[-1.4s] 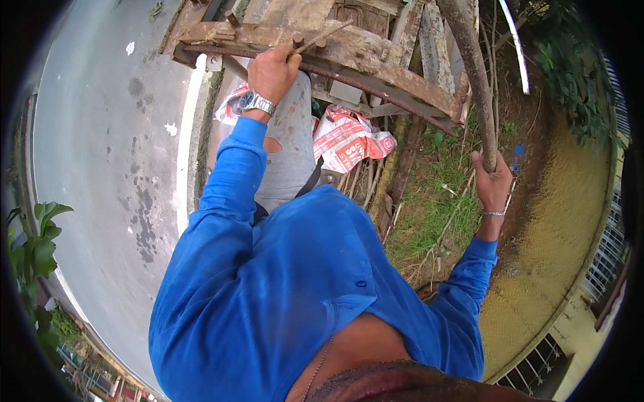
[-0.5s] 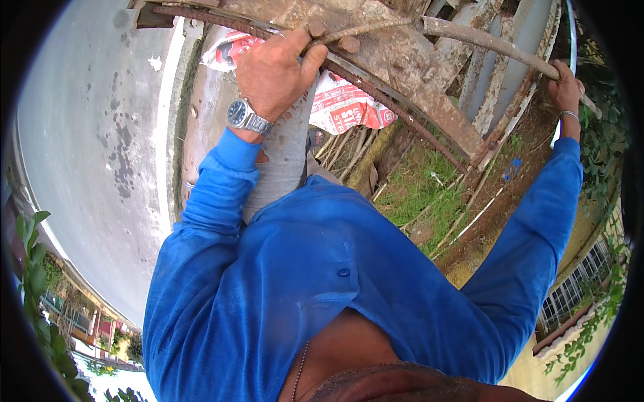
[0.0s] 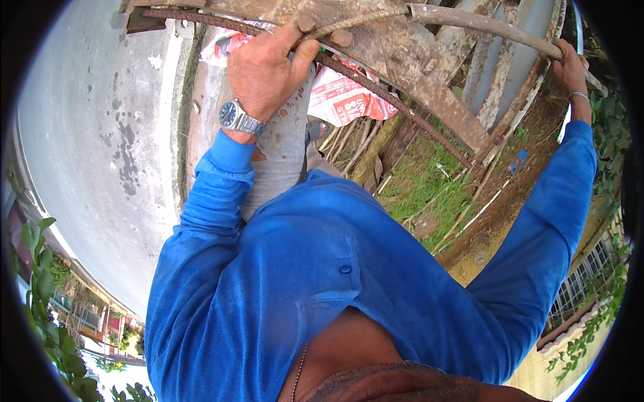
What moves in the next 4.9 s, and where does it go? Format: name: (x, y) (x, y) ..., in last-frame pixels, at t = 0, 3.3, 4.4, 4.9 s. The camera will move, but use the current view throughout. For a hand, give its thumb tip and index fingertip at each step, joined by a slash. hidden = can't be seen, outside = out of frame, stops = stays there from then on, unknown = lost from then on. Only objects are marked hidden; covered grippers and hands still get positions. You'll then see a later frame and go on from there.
short bent rebar piece: (340, 25) (310, 33) (298, 29) (308, 34)
left hand: (316, 42)/(307, 26) (296, 45)/(284, 46) (294, 37)/(274, 49) (301, 45)/(281, 56)

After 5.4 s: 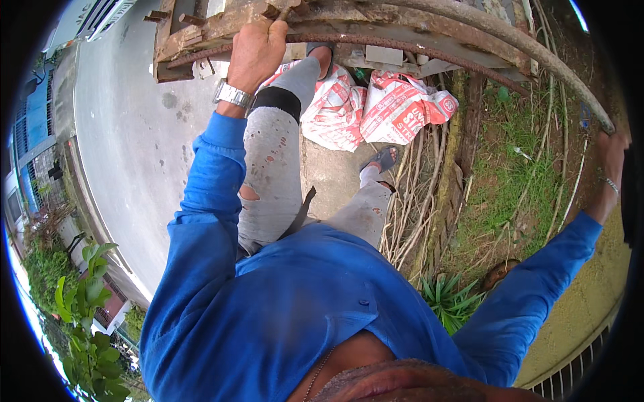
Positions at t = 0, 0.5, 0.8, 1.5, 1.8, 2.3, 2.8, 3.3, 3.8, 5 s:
long rusty metal pipe: (498, 30) (503, 45) (517, 54) (454, 167) (440, 127) (454, 147) (475, 43) outside outside hidden
short bent rebar piece: (285, 13) (303, 3) outside outside outside (301, 6) outside (286, 72) (350, 85) (471, 41)
left hand: (281, 25)/(274, 34) (294, 18)/(290, 27) (284, 2)/(275, 7) outside/(269, 4) (291, 15)/(283, 23) (288, 24)/(283, 32) (287, 20)/(301, 30) (316, 80)/(316, 74) (380, 93)/(379, 86) (353, 64)/(359, 52)
right hand: (605, 127)/(610, 119) (587, 137)/(590, 129) (583, 146)/(588, 141) (471, 227)/(481, 232) (477, 228)/(486, 233) (478, 246)/(484, 253) (494, 197)/(499, 201) outside unknown

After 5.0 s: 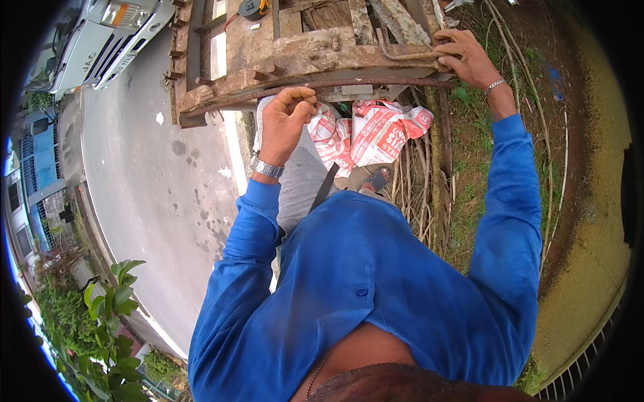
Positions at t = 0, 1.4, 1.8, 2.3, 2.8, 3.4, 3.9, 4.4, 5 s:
yellow and black tape measure: (252, 8) (284, 173) (357, 149) (320, 71) (314, 80) (311, 79) (342, 64) hidden hidden
left hand: (308, 102)/(311, 93) (268, 172)/(287, 153) (370, 157)/(363, 124) (332, 73)/(330, 58) (322, 82)/(320, 68) (319, 79)/(316, 65) (346, 68)/(345, 56) (368, 64)/(398, 44) (368, 72)/(401, 57)
right hand: (443, 59)/(439, 49) (297, 53)/(290, 48) (369, 141)/(366, 138) (468, 40)/(468, 46) (455, 45)/(453, 48) stops

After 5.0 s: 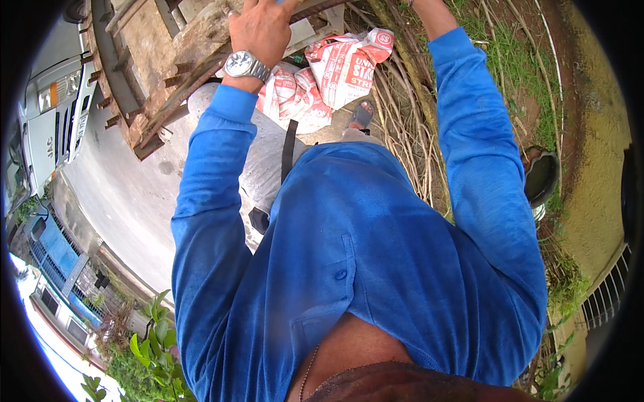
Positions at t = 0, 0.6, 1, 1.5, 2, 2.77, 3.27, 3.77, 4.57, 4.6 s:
small white chalk piece: hidden (386, 127) (354, 25) hidden hidden hidden hidden hidden hidden hidden
left hand: (275, 18)/outside (276, 17)/outside (281, 24)/outside (279, 19)/outside (276, 15)/outside (276, 11)/outside (277, 11)/outside (208, 19)/outside (142, 32)/(122, 25) (143, 31)/(124, 26)
right hand: outside (384, 128)/(383, 120) (354, 27)/(352, 19) outside outside outside outside (360, 90)/(362, 89) (362, 101)/(365, 102) (361, 102)/(364, 102)

